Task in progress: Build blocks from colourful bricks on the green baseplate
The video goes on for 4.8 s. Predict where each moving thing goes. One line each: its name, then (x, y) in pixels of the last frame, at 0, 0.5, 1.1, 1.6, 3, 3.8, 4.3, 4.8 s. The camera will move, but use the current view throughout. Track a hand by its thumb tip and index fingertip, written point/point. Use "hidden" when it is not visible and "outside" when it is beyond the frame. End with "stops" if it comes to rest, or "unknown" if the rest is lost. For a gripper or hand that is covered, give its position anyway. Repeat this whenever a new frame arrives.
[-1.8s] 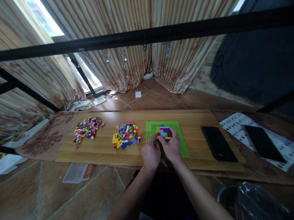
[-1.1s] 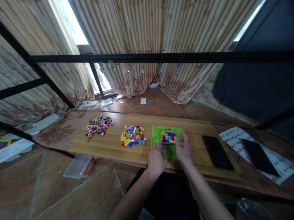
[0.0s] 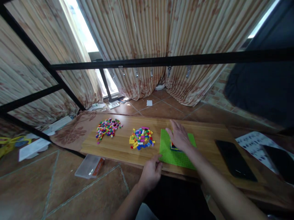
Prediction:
left hand: (161, 165)/(163, 156) (141, 153)/(142, 148) (129, 146)/(131, 139) (130, 146)/(132, 140) (130, 145)/(132, 143) stops
right hand: (168, 130)/(171, 121) (163, 133)/(166, 126) (139, 150)/(136, 146) (136, 146)/(135, 144) (146, 144)/(143, 140) (153, 146)/(149, 142) (149, 147)/(146, 144) (145, 144)/(143, 143)

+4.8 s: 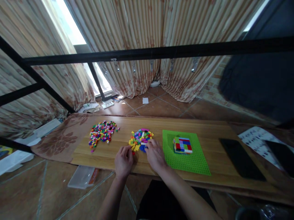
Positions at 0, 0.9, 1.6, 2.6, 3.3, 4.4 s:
light blue brick: hidden (190, 142) (181, 136) (179, 137) stops
left hand: (131, 150)/(133, 147) (145, 150)/(144, 145) (174, 144)/(173, 138) (180, 145)/(179, 137) (179, 146)/(178, 137) (183, 145)/(181, 138)
right hand: (147, 148)/(144, 147) (189, 144)/(189, 140) (183, 137)/(178, 134) (180, 137)/(176, 132) (180, 138)/(176, 137) (178, 139)/(174, 138)

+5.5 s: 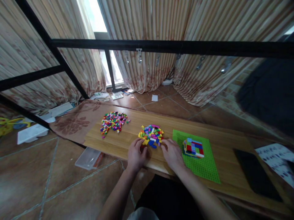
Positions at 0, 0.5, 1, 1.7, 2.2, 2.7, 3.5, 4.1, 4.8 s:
yellow brick: hidden hidden hidden hidden hidden hidden (166, 152) (204, 155) (211, 152)
right hand: (163, 146)/(160, 143) (163, 147)/(159, 146) (162, 135)/(161, 136) (160, 148)/(159, 151) (147, 146)/(146, 142) (148, 141)/(146, 142) (169, 151)/(164, 148) (205, 157)/(200, 156) (214, 155)/(210, 149)

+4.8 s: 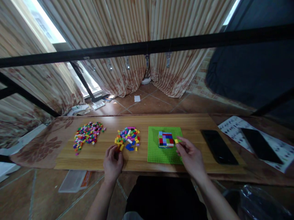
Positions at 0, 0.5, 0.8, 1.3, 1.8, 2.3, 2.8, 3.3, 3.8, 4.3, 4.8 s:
yellow brick: (176, 141) (161, 151) (153, 154) (147, 158) (150, 158) (148, 159) (150, 161) (148, 162) (145, 166) (143, 171) (141, 163)
small blue brick: hidden hidden hidden hidden hidden hidden hidden (125, 154) (135, 168) (133, 167) hidden
left hand: (120, 152)/(119, 147) (119, 153)/(119, 147) (119, 154)/(118, 148) (119, 154)/(118, 148) (119, 154)/(118, 147) (119, 154)/(118, 147) (128, 151)/(128, 146) (127, 159)/(126, 155) (137, 172)/(136, 171) (134, 168)/(136, 167) (125, 158)/(127, 155)
right hand: (177, 144)/(176, 138) (162, 154)/(161, 148) (153, 158)/(153, 151) (146, 164)/(147, 154) (148, 163)/(149, 154) (146, 164)/(147, 155) (149, 166)/(149, 156) (147, 166)/(148, 159) (136, 169)/(137, 170) (133, 168)/(133, 171) (136, 149)/(135, 151)

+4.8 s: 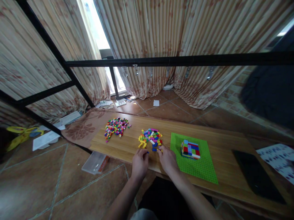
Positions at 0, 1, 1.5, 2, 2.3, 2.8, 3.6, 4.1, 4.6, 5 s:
yellow brick: (166, 163) (162, 151) (161, 150) (161, 150) (161, 150) (160, 151) stops
left hand: (148, 155)/(150, 153) (138, 149)/(142, 142) (140, 148)/(143, 144) (141, 147)/(142, 145) (154, 157)/(155, 153) (155, 156)/(157, 152) (155, 160)/(157, 150) (155, 158)/(156, 147) (154, 156)/(157, 152) (154, 155)/(157, 153)
right hand: (159, 150)/(157, 151) (161, 153)/(160, 145) (164, 157)/(157, 147) (165, 157)/(158, 147) (168, 158)/(161, 147) (161, 154)/(157, 146) (162, 157)/(157, 150) (162, 157)/(156, 149) (159, 155)/(155, 150) (160, 154)/(156, 148)

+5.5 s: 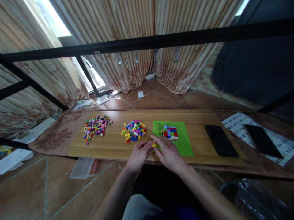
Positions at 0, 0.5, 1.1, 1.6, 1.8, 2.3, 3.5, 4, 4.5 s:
yellow brick: (154, 145) (173, 141) (172, 125) (171, 126) (171, 126) (171, 126) (169, 142) (145, 147) (141, 140)
yellow brick: hidden hidden hidden hidden hidden hidden (167, 147) (137, 141) (136, 140)
left hand: (154, 141)/(154, 148) (173, 137)/(170, 146) (163, 121)/(165, 121) (170, 125)/(170, 122) (170, 125)/(170, 122) (170, 125)/(170, 122) (167, 144)/(169, 144) (137, 143)/(140, 139) (132, 144)/(134, 139)
right hand: (156, 148)/(150, 137) (175, 145)/(170, 136) (174, 126)/(172, 118) (172, 127)/(170, 118) (172, 127)/(170, 118) (172, 127)/(171, 119) (172, 143)/(170, 142) (149, 148)/(144, 149) (144, 142)/(141, 142)

